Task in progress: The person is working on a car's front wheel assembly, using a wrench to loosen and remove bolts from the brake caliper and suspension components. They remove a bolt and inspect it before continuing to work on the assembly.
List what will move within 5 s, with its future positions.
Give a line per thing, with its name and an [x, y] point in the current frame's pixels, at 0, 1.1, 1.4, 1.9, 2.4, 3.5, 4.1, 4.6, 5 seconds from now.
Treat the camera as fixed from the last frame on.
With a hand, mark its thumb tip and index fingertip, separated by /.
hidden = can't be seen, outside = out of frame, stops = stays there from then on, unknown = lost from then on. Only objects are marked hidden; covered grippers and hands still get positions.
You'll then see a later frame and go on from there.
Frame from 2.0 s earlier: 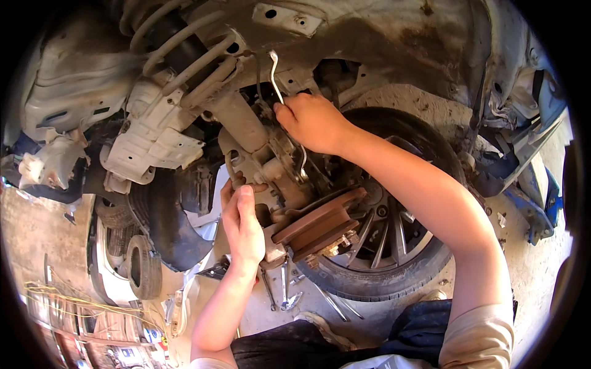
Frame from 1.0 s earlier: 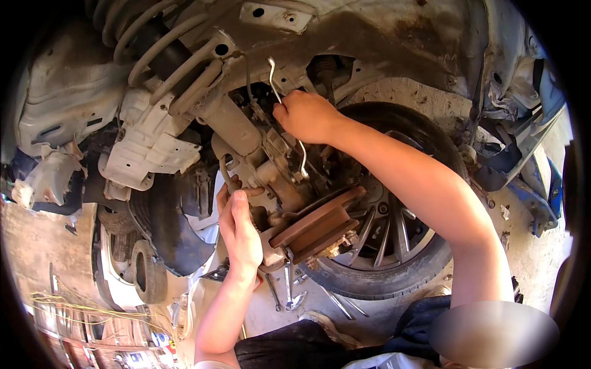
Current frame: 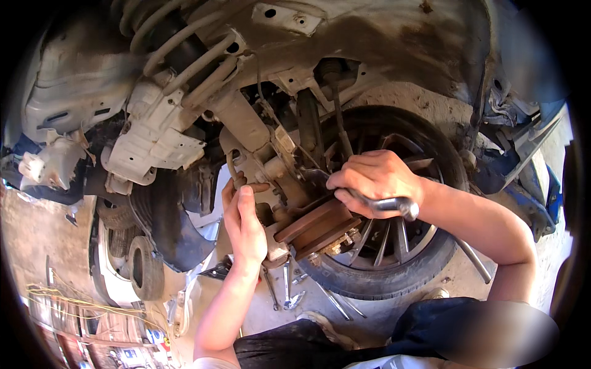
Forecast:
silver offset ring wrench: [356, 192] [298, 115] [340, 173] [292, 115] [305, 182] [309, 156] [295, 115] [308, 184] [322, 113]
right hand: [343, 190]/[341, 185] [286, 107]/[295, 113] [358, 176]/[356, 174] [280, 100]/[295, 115] [350, 197]/[352, 194] [309, 171]/[317, 163] [286, 104]/[298, 118] [336, 199]/[337, 192] [323, 120]/[327, 129]

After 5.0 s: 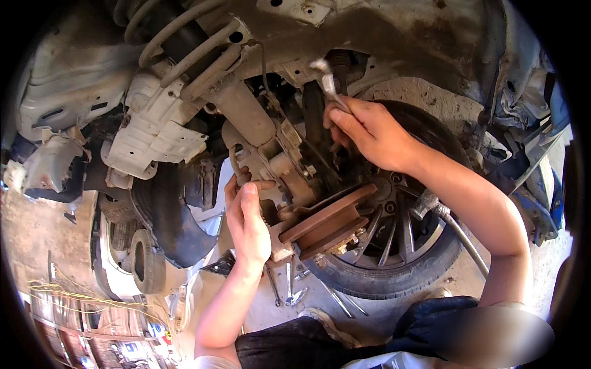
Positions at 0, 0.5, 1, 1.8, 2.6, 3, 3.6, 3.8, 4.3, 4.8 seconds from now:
silver offset ring wrench: [340, 109] [402, 179] [394, 236] stops
right hand: [335, 115]/[338, 125] [387, 163]/[395, 184] [394, 213]/[401, 214] [315, 180]/[323, 165] [314, 179]/[325, 165] [314, 181]/[323, 167] [314, 178]/[320, 164] [318, 177]/[324, 165] stops

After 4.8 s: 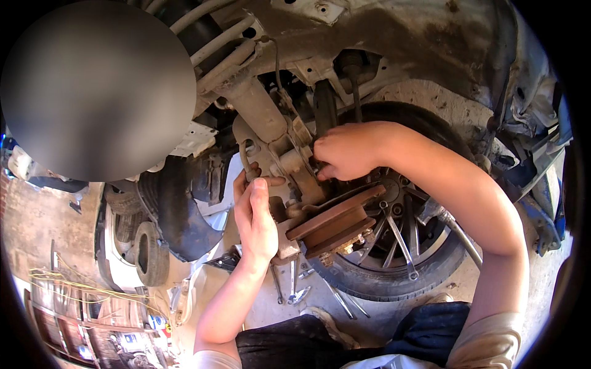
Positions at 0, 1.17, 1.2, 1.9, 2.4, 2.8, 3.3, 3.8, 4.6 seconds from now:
left hand: [260, 181]/[279, 183] [259, 182]/[279, 183] [259, 183]/[279, 183] [260, 183]/[279, 183] [263, 183]/[279, 183] [269, 179]/[283, 182] [275, 180]/[285, 181] [277, 180]/[285, 181] [280, 177]/[286, 180]
right hand: [326, 178]/[335, 167] [327, 177]/[332, 166] [327, 176]/[332, 165] [322, 176]/[332, 164] [325, 178]/[336, 160] [329, 173]/[337, 162] [333, 175]/[339, 162] [332, 174]/[341, 161] [336, 172]/[348, 161]

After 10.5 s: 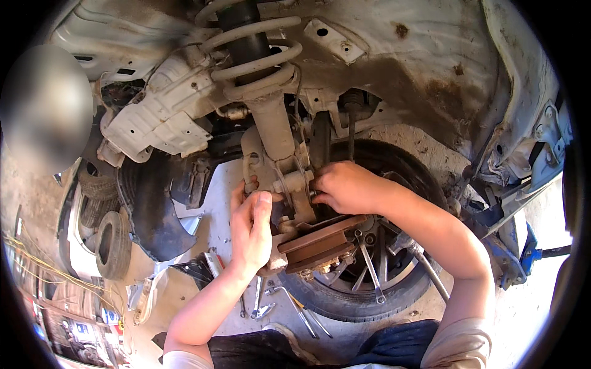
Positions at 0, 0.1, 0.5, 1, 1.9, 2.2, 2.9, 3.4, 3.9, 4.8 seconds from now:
silver offset ring wrench: [370, 266] [370, 266] [370, 266] [370, 266] [370, 266] [372, 268] [392, 121] [343, 136] [325, 134] [330, 130]
left hand: [267, 197]/[275, 200] [267, 197]/[275, 201] [268, 196]/[275, 200] [265, 196]/[275, 203] [262, 196]/[273, 202] [269, 197]/[273, 200] [273, 204]/[271, 201] stops
right hand: [318, 203]/[321, 193] [318, 204]/[322, 194] [315, 203]/[323, 194] [317, 203]/[325, 190] [367, 216]/[378, 211] [358, 255]/[368, 245] [405, 98]/[394, 117] [336, 101]/[339, 126] [312, 100]/[318, 117] [316, 111]/[330, 132]

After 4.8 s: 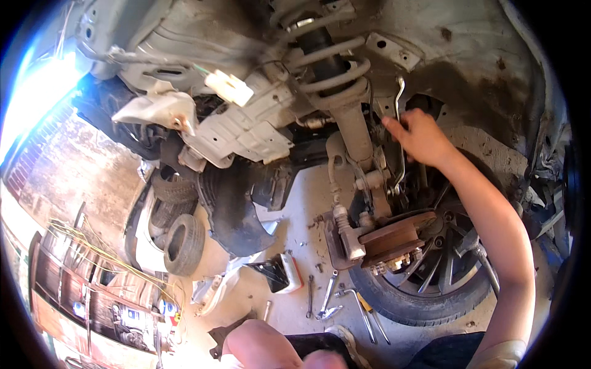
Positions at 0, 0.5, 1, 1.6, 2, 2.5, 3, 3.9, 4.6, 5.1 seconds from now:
silver offset ring wrench: [400, 137] [409, 164] [422, 145] [393, 142] [400, 140] [431, 203] [409, 143] [442, 160] [402, 149] [411, 145]
steel strut bolt: [393, 190] [396, 203] [390, 193] [389, 192] [396, 192] [391, 194] [390, 193] [390, 194] [384, 195] [392, 193]
right hand: [386, 121]/[400, 139] [398, 156]/[414, 175] [407, 122]/[418, 144] [380, 126]/[392, 129] [390, 128]/[400, 142] [418, 202]/[418, 196] [399, 128]/[406, 145] [433, 154]/[434, 158] [391, 147]/[397, 153] [401, 129]/[406, 143]

